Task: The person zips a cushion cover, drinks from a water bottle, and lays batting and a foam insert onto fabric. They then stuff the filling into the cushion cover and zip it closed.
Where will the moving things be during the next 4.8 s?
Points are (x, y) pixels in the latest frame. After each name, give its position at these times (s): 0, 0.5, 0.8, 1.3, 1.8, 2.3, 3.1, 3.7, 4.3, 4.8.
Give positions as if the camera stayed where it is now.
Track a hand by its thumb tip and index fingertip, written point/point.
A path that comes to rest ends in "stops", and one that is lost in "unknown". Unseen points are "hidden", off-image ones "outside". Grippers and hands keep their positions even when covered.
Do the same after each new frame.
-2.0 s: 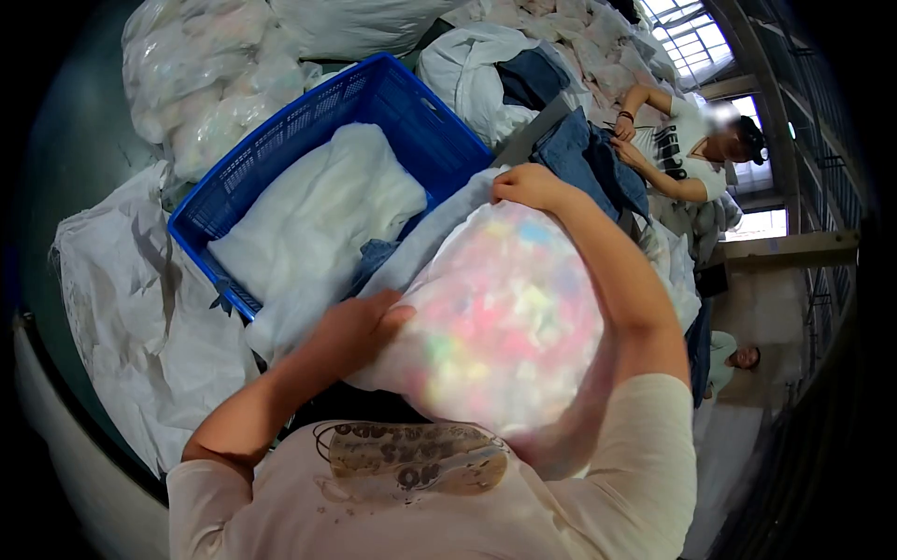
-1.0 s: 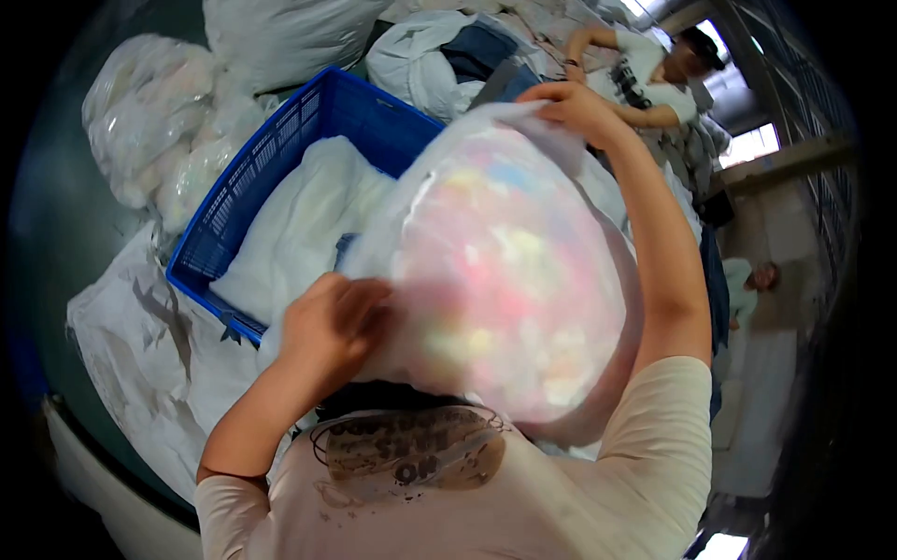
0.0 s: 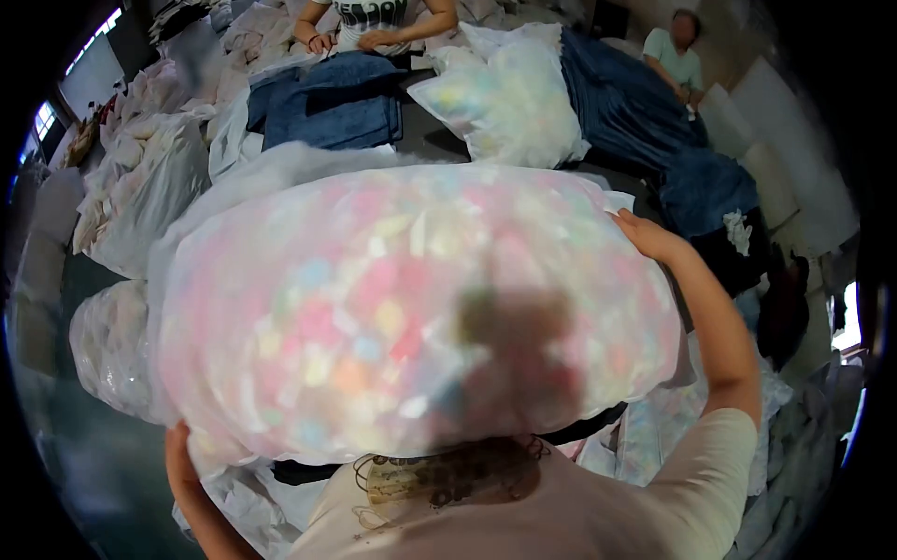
pastel foam-filled cushion insert: (413, 311) (389, 321) (418, 307) (431, 301) (431, 301) (391, 295) (393, 299) (472, 281) (516, 234) (587, 313)
white batting sheet: (294, 168) (318, 176) (398, 166) (420, 155) (374, 194) (277, 235) (290, 243) (678, 125) (617, 231) (657, 313)
left hand: (177, 420)/(189, 409) (293, 134)/(286, 106) (302, 188)/(284, 163) (232, 178)/(225, 163) (145, 260)/(148, 244) (189, 330)/(187, 312) (185, 368)/(194, 350) (684, 224)/(679, 193) (732, 394)/(733, 377) (748, 314)/(744, 264)
right hand: (606, 222)/(606, 221) (548, 179)/(549, 172) (546, 172)/(554, 175) (596, 156)/(599, 158) (654, 214)/(652, 199) (391, 181)/(399, 172) (389, 355)/(404, 288) (682, 339)/(654, 305) (657, 126)/(660, 122) (681, 227)/(664, 201)

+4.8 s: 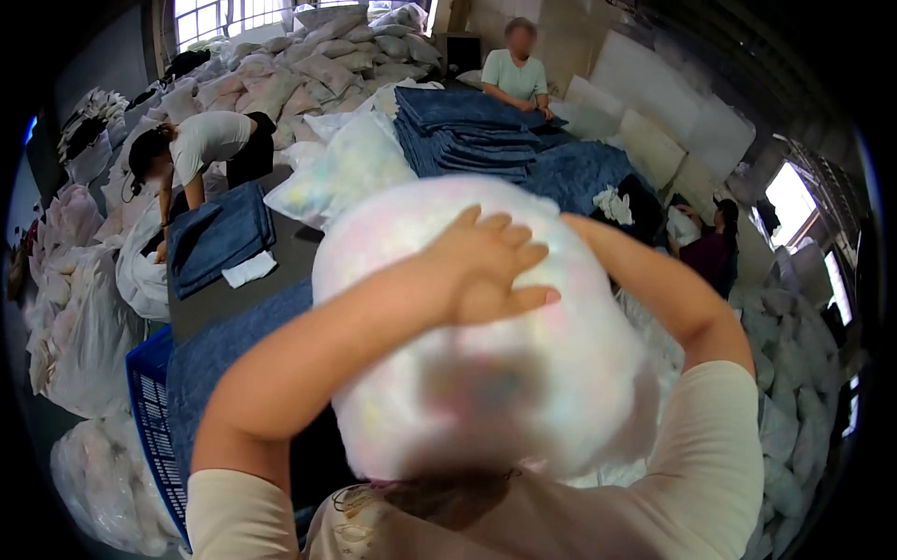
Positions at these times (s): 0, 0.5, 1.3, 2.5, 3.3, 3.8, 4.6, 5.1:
pastel foam-filled cushion insert: (476, 343) (432, 345) (590, 427) outside (454, 488) (400, 464) (575, 386) (607, 406)
white batting sheet: (469, 329) (430, 331) (580, 433) outside (418, 532) (392, 473) (378, 522) outside
blue and black cushion cover: (245, 343) (245, 343) (245, 343) (341, 397) (251, 437) (268, 341) (264, 405) (276, 461)
left hand: (545, 295)/(534, 252) (472, 244)/(467, 223) (390, 494)/(396, 458) (339, 428)/(339, 432) (223, 411)/(253, 409) (207, 210)/(240, 211) (366, 558)/(393, 524) outside/(407, 551)
right hand: (475, 245)/(468, 227) (454, 261)/(439, 254) (636, 462)/(634, 440) outside (344, 434)/(407, 373) (259, 378)/(290, 352) (320, 429)/(326, 395) (379, 484)/(377, 456)

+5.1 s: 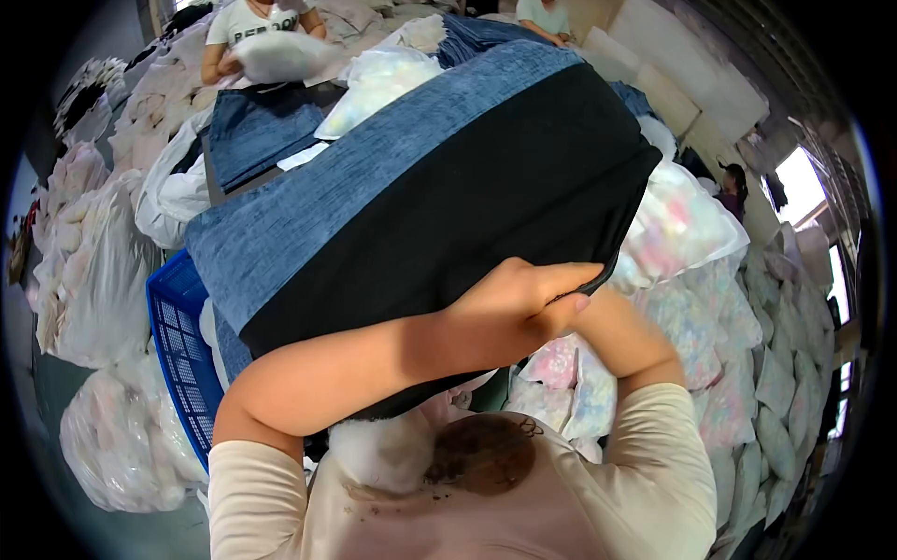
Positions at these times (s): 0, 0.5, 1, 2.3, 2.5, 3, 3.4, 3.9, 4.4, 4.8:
pastel foam-filled cushion insert: (670, 224) (616, 191) (610, 234) hidden hidden (448, 343) (412, 362) (440, 362) (419, 387) (398, 374)
white batting sheet: (385, 448) (377, 440) (345, 408) (345, 408) (345, 408) (345, 408) (345, 408) (385, 408) (427, 412) (430, 390)
blue and black cushion cover: (442, 217) (491, 174) (581, 171) (583, 190) (556, 182) (487, 167) (487, 190) (385, 244) (288, 300) (276, 293)
left hand: (577, 308)/(591, 276) (559, 304)/(566, 277) (552, 300)/(566, 281) (655, 297)/(657, 281) (504, 270)/(500, 206) (411, 231)/(376, 197) (400, 251)/(378, 207) (290, 370)/(293, 360) (314, 393)/(312, 412) (329, 398)/(333, 415)
right hand: (503, 285)/(499, 257) (528, 165)/(530, 152) (618, 158)/(617, 137) (618, 224)/(618, 206) (619, 210)/(616, 200) (594, 174)/(589, 173) (605, 201)/(593, 196) (448, 364)/(372, 398) (403, 387)/(386, 395) (399, 374)/(353, 388)

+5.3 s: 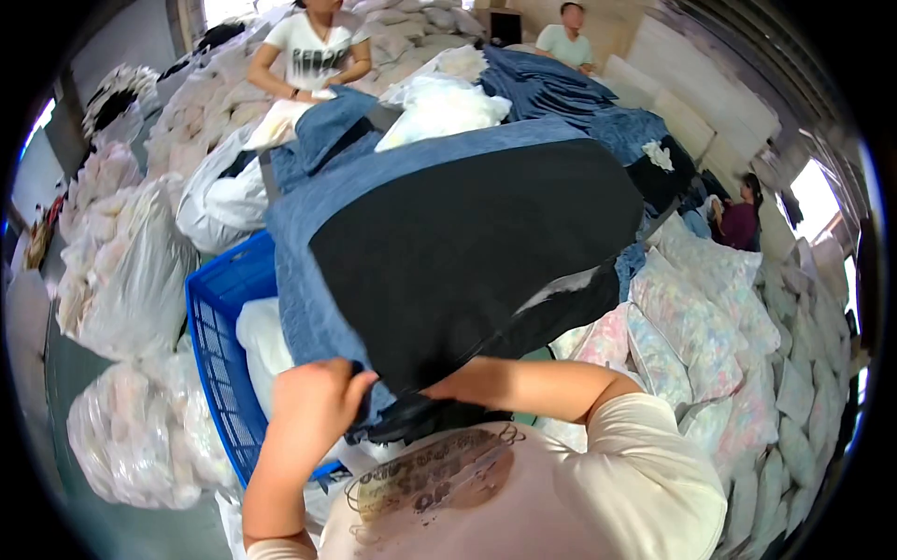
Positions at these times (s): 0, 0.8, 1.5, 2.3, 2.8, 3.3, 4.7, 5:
pastel foam-filled cushion insert: (558, 288) (539, 282) (523, 279) (513, 323) (606, 292) (504, 310) (459, 317) (477, 291)
blue and black cushion cover: (455, 252) (547, 211) (538, 200) (514, 224) (525, 234) (542, 223) (496, 212) (521, 209)
left hand: (374, 377)/(349, 387) (484, 242)/(472, 191) (403, 315)/(383, 256) (475, 332)/(500, 310) (506, 360)/(527, 346) (531, 319)/(534, 297) (544, 329)/(555, 294) (488, 346)/(481, 324)
right hand: (376, 318)/(368, 314) (591, 261)/(595, 253) (609, 190)/(612, 175) (629, 234)/(636, 218) (644, 239)/(652, 224) (629, 245)/(601, 235) (559, 222)/(552, 225) (596, 232)/(595, 224)

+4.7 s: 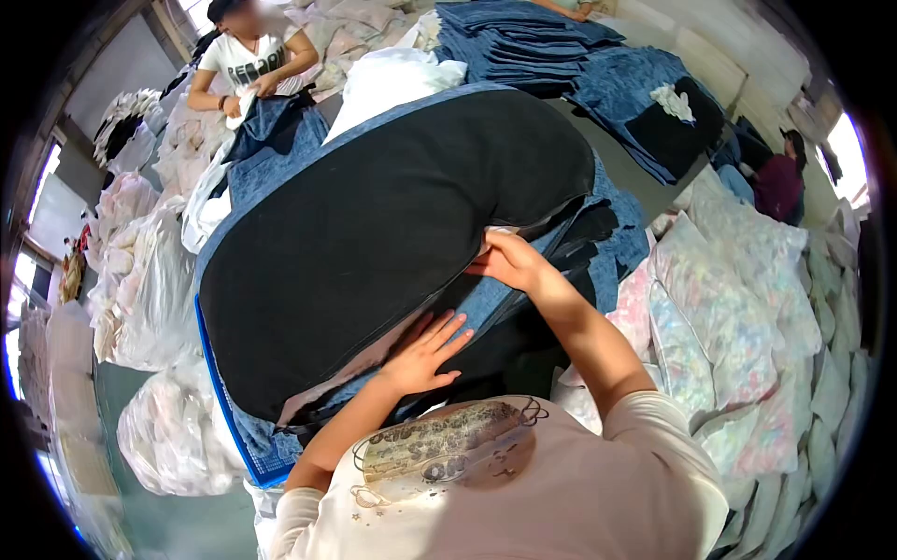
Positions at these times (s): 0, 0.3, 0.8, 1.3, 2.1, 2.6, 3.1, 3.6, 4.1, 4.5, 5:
pastel foam-filled cushion insert: (371, 353) (396, 320) (396, 320) (396, 320) (374, 359) (285, 402) (285, 402) hidden hidden hidden hidden
blue and black cushion cover: (385, 238) (391, 243) (356, 259) (319, 270) (252, 321) (235, 342) (212, 360) (293, 319) (407, 260) (473, 224) (498, 202)
left hand: (457, 375)/(470, 335) (344, 416)/(332, 395) (244, 408)/(243, 404) (250, 428)/(242, 416) (237, 432)/(223, 424) (222, 423)/(244, 440) (197, 427)/(204, 442) (192, 423)/(196, 439) (167, 395)/(168, 391) (617, 248)/(645, 236) (634, 238)/(631, 224)
right hand: (481, 233)/(471, 239) (541, 239)/(543, 226) (572, 259)/(586, 241) (485, 296)/(486, 256) (243, 409)/(239, 399) (252, 441)/(242, 427) (225, 438)/(226, 435) (547, 297)/(556, 292) (611, 266)/(610, 263) (620, 265)/(615, 263) (607, 245)/(603, 247)

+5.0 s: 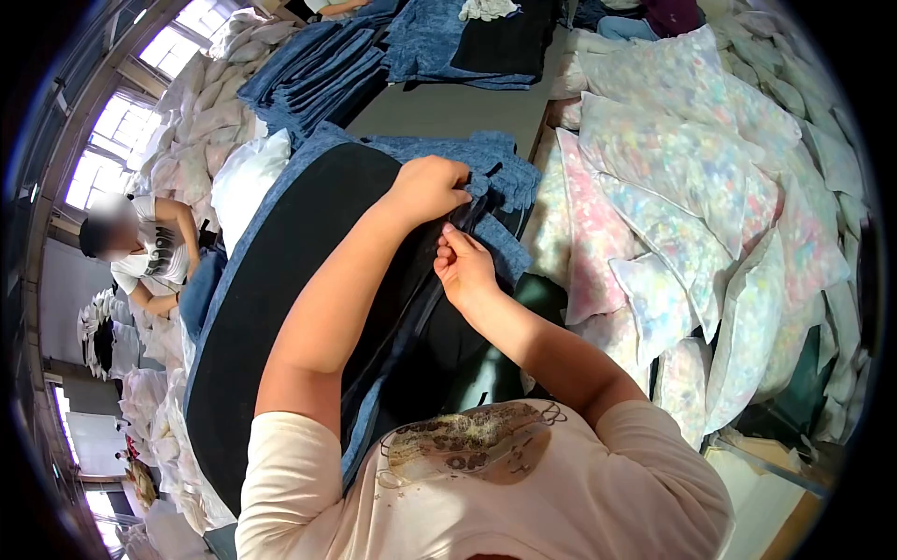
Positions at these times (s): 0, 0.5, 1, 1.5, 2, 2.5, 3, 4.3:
blue and black cushion cover: (308, 280) (306, 288) (273, 312) (305, 324) (287, 345) (289, 345) (285, 372) outside
left hand: (468, 200)/(456, 187) (474, 193)/(462, 182) (376, 323)/(353, 241) (243, 378)/(231, 332) (211, 414)/(204, 409) (201, 423)/(201, 416) (242, 491)/(252, 482) unknown
right hand: (447, 226)/(446, 230) (453, 220)/(454, 222) (426, 224)/(434, 223) (462, 214)/(473, 225) (302, 198)/(316, 159) (336, 160)/(364, 147) (343, 158)/(390, 157) outside

